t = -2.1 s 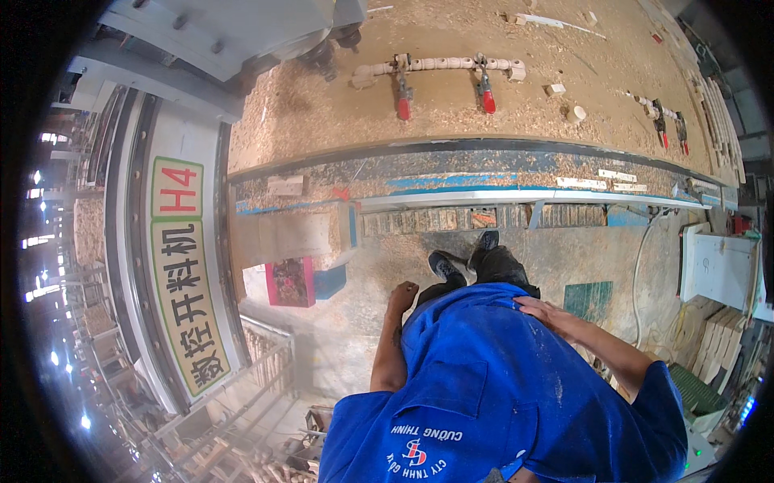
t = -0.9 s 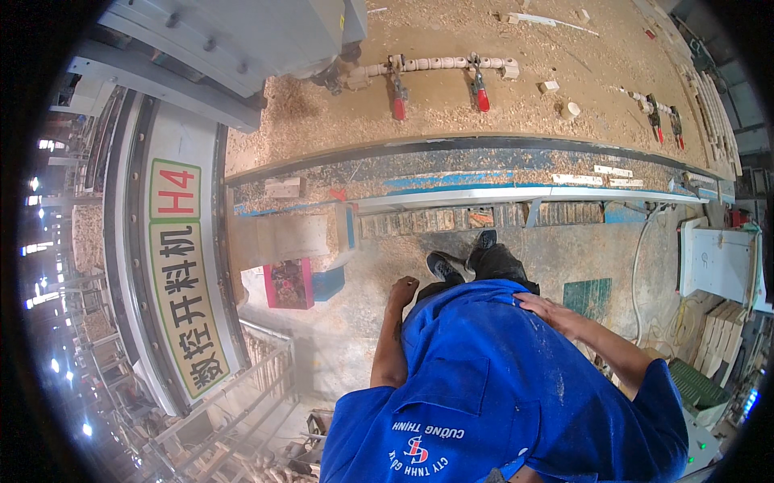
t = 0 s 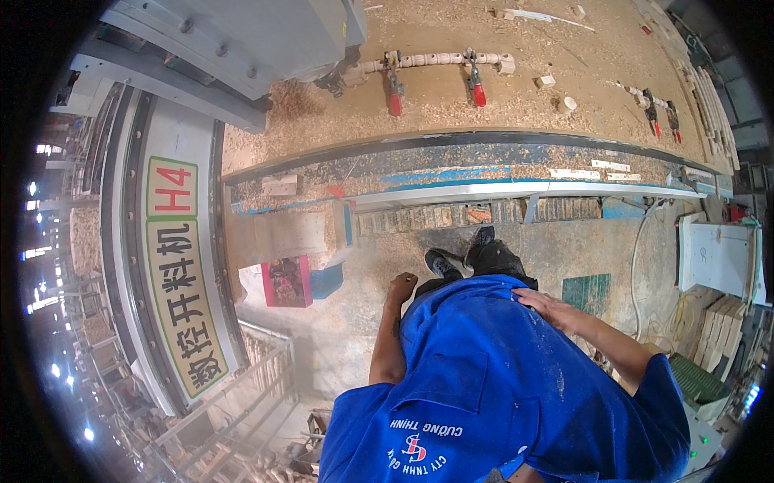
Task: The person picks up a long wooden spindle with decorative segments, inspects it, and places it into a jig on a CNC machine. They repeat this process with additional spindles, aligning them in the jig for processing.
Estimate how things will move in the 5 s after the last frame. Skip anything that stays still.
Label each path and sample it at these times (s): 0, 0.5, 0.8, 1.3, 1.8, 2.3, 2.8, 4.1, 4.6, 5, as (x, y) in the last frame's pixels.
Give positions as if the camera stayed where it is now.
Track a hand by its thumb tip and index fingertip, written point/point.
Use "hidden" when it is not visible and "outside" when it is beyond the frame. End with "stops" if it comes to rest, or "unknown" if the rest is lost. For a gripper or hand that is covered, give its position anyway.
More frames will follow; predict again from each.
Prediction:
left hand: (420, 272)/(417, 273) (419, 271)/(416, 272) (418, 272)/(414, 273) (418, 271)/(415, 272) (420, 270)/(417, 271) (421, 271)/(419, 273) (428, 283)/(427, 285) (433, 344)/(423, 340) (381, 346)/(375, 343) (356, 350)/(355, 349)
right hand: (540, 346)/(517, 300) (538, 340)/(514, 299) (536, 338)/(513, 299) (537, 338)/(511, 297) (536, 338)/(512, 296) (540, 337)/(511, 297) (547, 360)/(519, 317) (530, 401)/(515, 373) (466, 415)/(451, 387) (442, 433)/(429, 394)

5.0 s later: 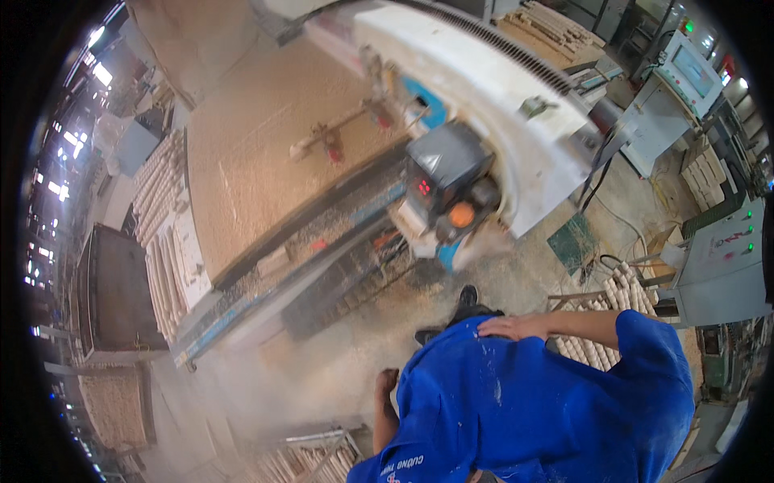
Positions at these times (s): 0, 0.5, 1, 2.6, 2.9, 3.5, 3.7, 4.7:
wooden spindle with drilled holes: (342, 122) (342, 122) (342, 122) (196, 230) (209, 227) (208, 237) stops
left hand: (405, 359)/(405, 365) (384, 319)/(387, 323) (330, 174)/(329, 180) (211, 252)/(210, 259) (221, 250)/(215, 255) (201, 257)/(193, 261) (186, 271)/(183, 278) (179, 281)/(174, 286)
right hand: (516, 362)/(480, 333) (450, 299)/(428, 274) (404, 192)/(397, 184) (273, 229)/(270, 221) (253, 241)/(251, 233) (254, 264)/(252, 254) (256, 268)/(254, 259) (273, 268)/(271, 259)

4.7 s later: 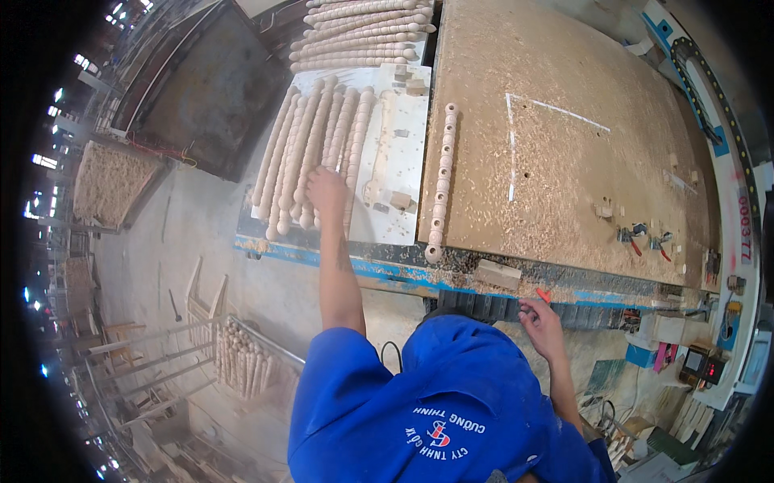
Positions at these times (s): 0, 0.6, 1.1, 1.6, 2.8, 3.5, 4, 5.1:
carved segmented wooden spindle: (337, 151) (533, 176) (618, 277) (676, 260) (697, 254) (696, 257) (697, 258) (700, 243)
left hand: (336, 174)/(321, 173) (476, 236)/(487, 238) (569, 301)/(570, 291) (636, 313)/(636, 297) (635, 304)/(634, 309) (636, 317)/(633, 308) (651, 320)/(649, 308) (642, 293)/(646, 301)
right hand: (522, 316)/(523, 302) (627, 236)/(628, 211) (675, 238)/(677, 224) (701, 190)/(698, 182) (722, 205)/(718, 190) (723, 203)/(716, 190) (719, 187)/(711, 177) (722, 188)/(719, 175)

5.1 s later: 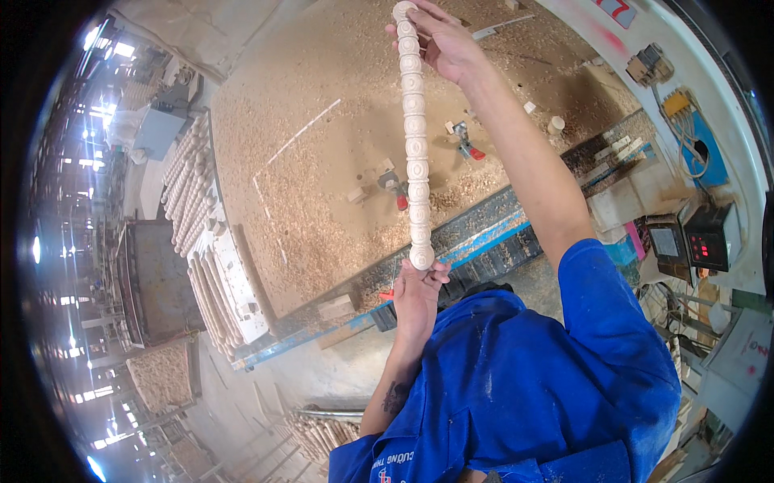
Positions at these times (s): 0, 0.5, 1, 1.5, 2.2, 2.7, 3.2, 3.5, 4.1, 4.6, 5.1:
carved segmented wooden spindle: (415, 130) (377, 83) (286, 61) (266, 80) (272, 74) (288, 66) (296, 67) (327, 79) (421, 139) (421, 145) (438, 138)
left hand: (403, 261)/(430, 259) (401, 221)/(418, 208) (372, 216)/(352, 190) (371, 281)/(286, 284) (297, 284)/(343, 252) (369, 262)/(343, 258) (390, 255)/(347, 268) (338, 201)/(303, 185) (356, 183)/(351, 178) (357, 185)/(355, 181) (383, 162)/(374, 149)
right hand: (411, 8)/outside outside unknown

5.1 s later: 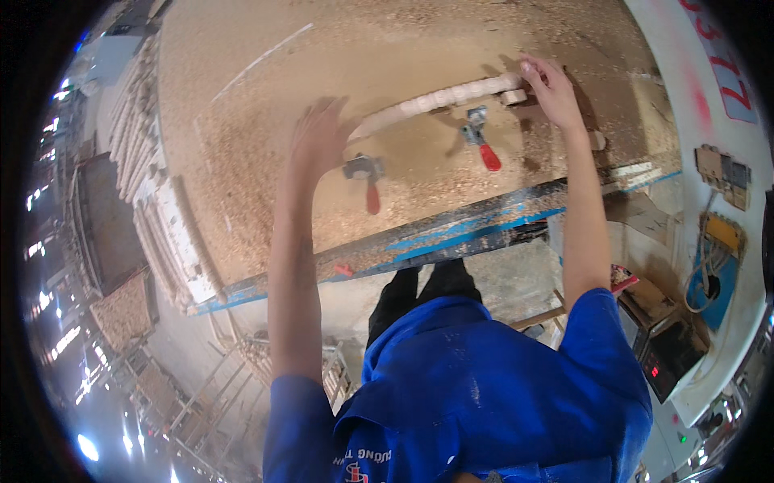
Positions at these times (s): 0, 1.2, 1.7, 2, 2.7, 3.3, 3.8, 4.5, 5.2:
carved segmented wooden spindle: (435, 100) (408, 108) (410, 107) (408, 107) (403, 109) (423, 100) (418, 104) (407, 109) (407, 109)
red-handled toggle clamp: (479, 138) (479, 138) (479, 138) (479, 138) (479, 138) (478, 112) (474, 130) stops
left hand: (354, 125)/(345, 103) (435, 110)/(426, 95) unknown
right hand: (522, 67)/(521, 58) (521, 69)/(517, 58) (521, 68)/(517, 59) (521, 68)/(516, 58) (520, 71)/(514, 60) (434, 153)/(429, 145) (440, 178)/(458, 179) (450, 181)/(457, 181) (460, 175)/(461, 174)

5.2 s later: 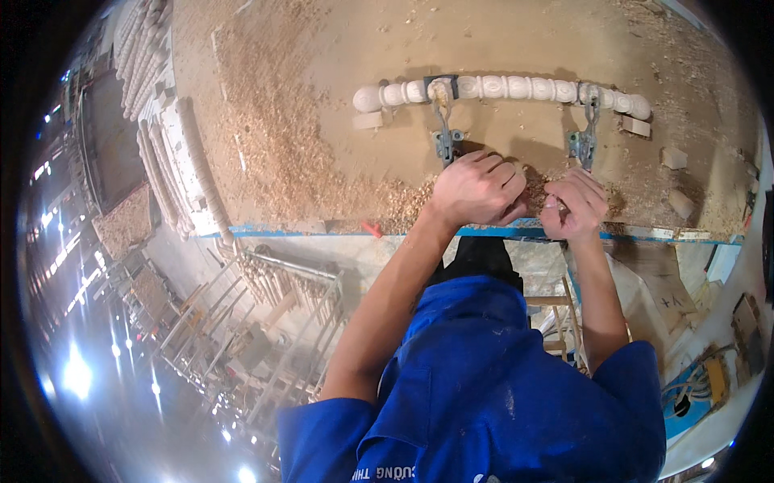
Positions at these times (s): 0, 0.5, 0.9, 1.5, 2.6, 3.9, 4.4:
red-handled toggle clamp: (446, 142) (454, 143) (448, 161) stops
left hand: (517, 200)/(512, 181) (515, 175)/(503, 169) (411, 261)/(405, 265) (386, 294)/(385, 288) (430, 317)/(423, 312) (512, 346)/(504, 338) (541, 333)/(535, 323)
right hand: (550, 192)/(551, 190) (529, 169)/(535, 166) (540, 177)/(538, 169) (501, 288)/(499, 275) (487, 350)/(492, 341) (564, 336)/(564, 327) (557, 339)/(558, 332)

